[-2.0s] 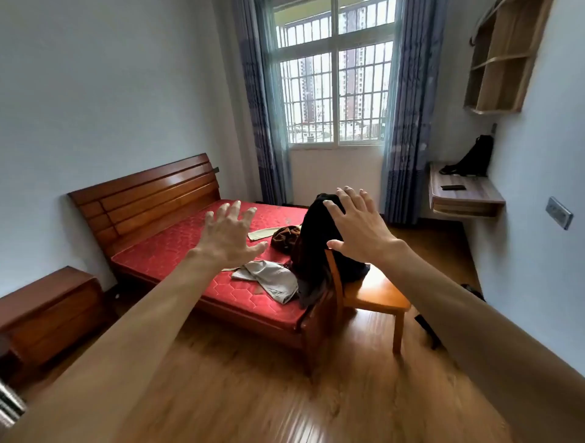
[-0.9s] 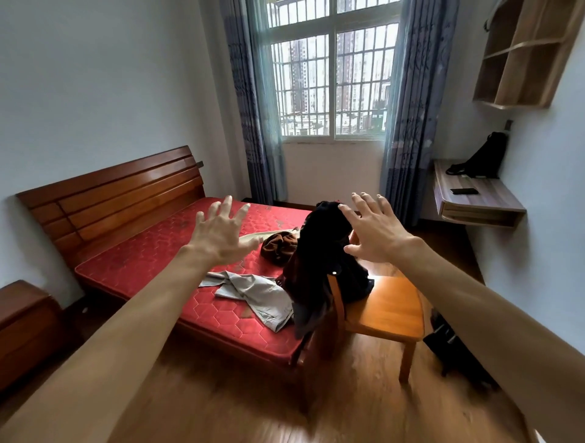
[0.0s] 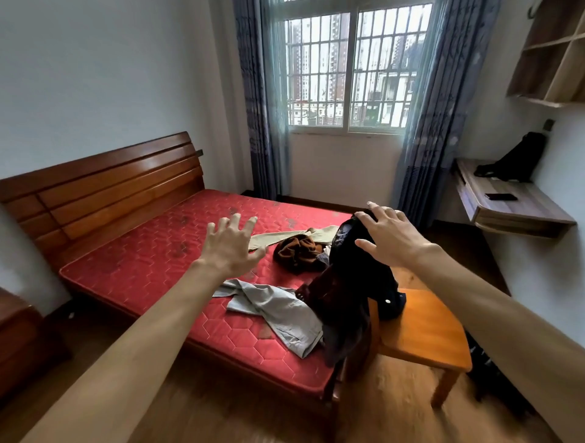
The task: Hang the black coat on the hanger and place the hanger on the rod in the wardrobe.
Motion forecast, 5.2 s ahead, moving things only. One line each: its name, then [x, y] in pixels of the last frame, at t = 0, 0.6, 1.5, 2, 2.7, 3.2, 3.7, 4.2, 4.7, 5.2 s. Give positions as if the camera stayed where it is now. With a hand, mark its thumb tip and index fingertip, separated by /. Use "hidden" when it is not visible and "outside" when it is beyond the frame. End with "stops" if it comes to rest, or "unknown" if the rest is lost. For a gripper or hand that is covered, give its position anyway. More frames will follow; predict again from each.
burgundy coat with black collar and lining: [347, 279] [347, 279] [347, 279] [347, 279] [347, 266] [340, 224] [293, 182] [275, 161] [247, 180] [158, 217]
left hand: [266, 246]/[253, 214] [303, 207]/[297, 185] [345, 200]/[348, 189] [347, 223]/[370, 214] [358, 218]/[357, 216] [342, 158]/[337, 159] [283, 120]/[275, 116] [216, 124]/[220, 114] [210, 108]/[187, 120] [104, 99]/[95, 137]
right hand: [356, 238]/[359, 208] [345, 211]/[350, 191] [374, 203]/[384, 194] [340, 222]/[370, 227] [366, 237]/[374, 228] [358, 181]/[361, 168] [327, 143]/[326, 139] [311, 85]/[304, 71] [276, 114]/[279, 117] [144, 108]/[150, 116]

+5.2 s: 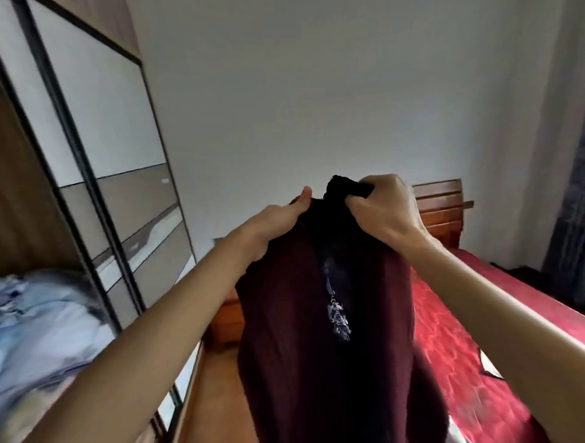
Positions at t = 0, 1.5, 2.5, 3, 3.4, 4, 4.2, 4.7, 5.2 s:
burgundy coat with black collar and lining: [334, 324] [10, 288] outside outside outside outside outside outside outside
left hand: [316, 186]/[305, 219] outside outside outside unknown
right hand: [356, 199]/[361, 209] outside outside outside unknown

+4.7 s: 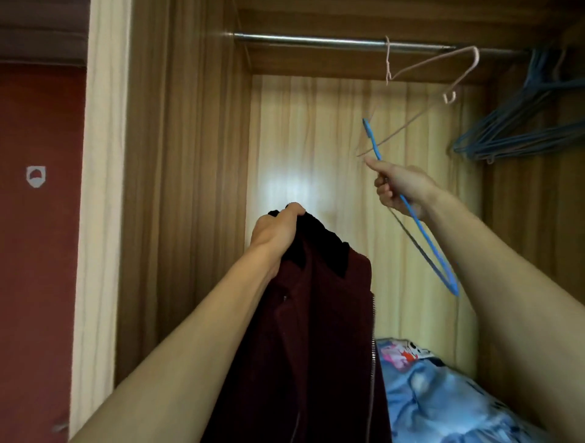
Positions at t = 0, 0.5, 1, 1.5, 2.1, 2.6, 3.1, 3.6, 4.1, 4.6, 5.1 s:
burgundy coat with black collar and lining: [311, 338] outside outside outside outside hidden hidden hidden hidden hidden hidden
blue wire hanger: [409, 215] [428, 322] outside outside hidden hidden hidden hidden hidden hidden outside
left hand: [303, 208]/[302, 222] [361, 242]/[351, 269] [253, 303]/[240, 300] [315, 370]/[319, 381] outside outside unknown
right hand: [364, 160]/[376, 173] [351, 352]/[368, 297] [509, 346]/[518, 332] outside unknown

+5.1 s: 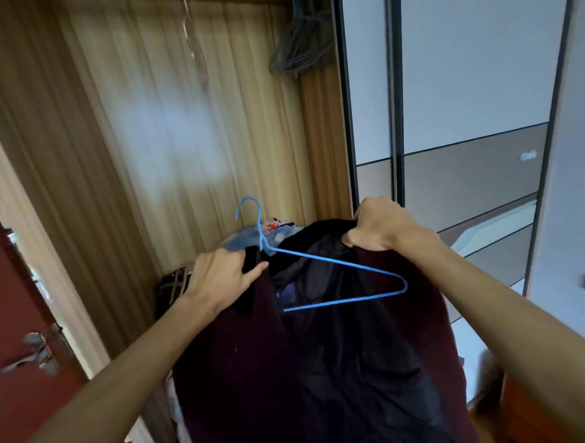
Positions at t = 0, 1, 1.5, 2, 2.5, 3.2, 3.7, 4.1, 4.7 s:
burgundy coat with black collar and lining: [315, 347] [310, 351] [307, 347] [311, 331] [323, 284] [212, 216] [176, 156] [158, 131] [135, 94]
blue wire hanger: [279, 274] [269, 277] [247, 275] [285, 249] [265, 196] [183, 136] [140, 62] [115, 16] outside
left hand: [266, 263]/[235, 268] [254, 270]/[235, 272] [246, 240]/[227, 265] [296, 224]/[282, 240] [269, 169]/[261, 194] [203, 127]/[194, 138] [147, 68]/[140, 74] [112, 30]/[114, 34] outside
right hand: [349, 238]/[360, 236] [353, 274]/[369, 269] [350, 250]/[357, 250] [295, 218]/[325, 233] [314, 220]/[317, 220] [207, 165]/[211, 165] [155, 89]/[164, 91] [121, 47]/[127, 48] [93, 4]/[101, 3]

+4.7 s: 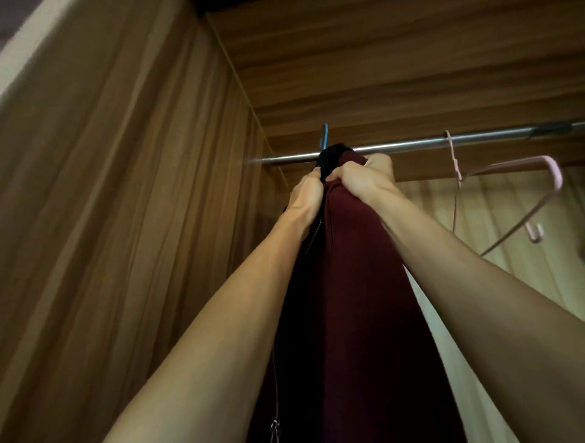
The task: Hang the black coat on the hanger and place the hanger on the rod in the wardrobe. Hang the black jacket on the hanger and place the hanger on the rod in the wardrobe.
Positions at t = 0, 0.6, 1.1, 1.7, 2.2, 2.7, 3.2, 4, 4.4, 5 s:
burgundy coat with black collar and lining: [352, 311] [370, 348] outside hidden hidden hidden hidden hidden hidden hidden
blue wire hanger: [324, 140] [328, 167] [334, 148] [334, 148] [334, 148] hidden hidden hidden hidden hidden
left hand: [321, 170]/[327, 172] [308, 204]/[313, 213] unknown
right hand: [327, 177]/[337, 174] [331, 188]/[337, 194] unknown

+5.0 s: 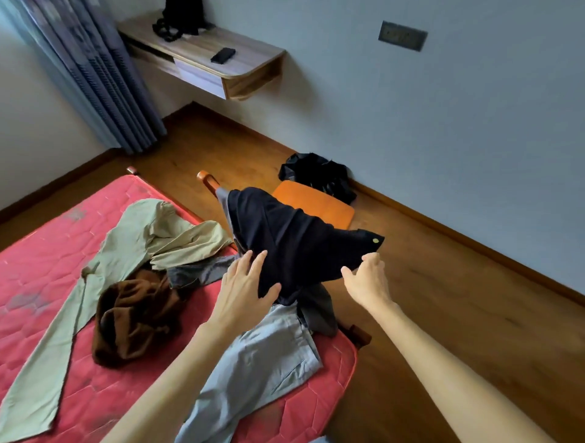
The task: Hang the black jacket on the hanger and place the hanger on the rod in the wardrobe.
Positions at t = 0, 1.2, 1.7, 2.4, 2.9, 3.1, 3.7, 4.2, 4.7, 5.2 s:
black jacket with snap buttons: [288, 242] [302, 217] [201, 147] [176, 148] [327, 74] outside outside outside outside hidden
left hand: [281, 282]/[262, 250] [287, 189]/[281, 193] outside outside unknown
right hand: [344, 268]/[365, 259] [334, 87]/[330, 59] outside outside unknown

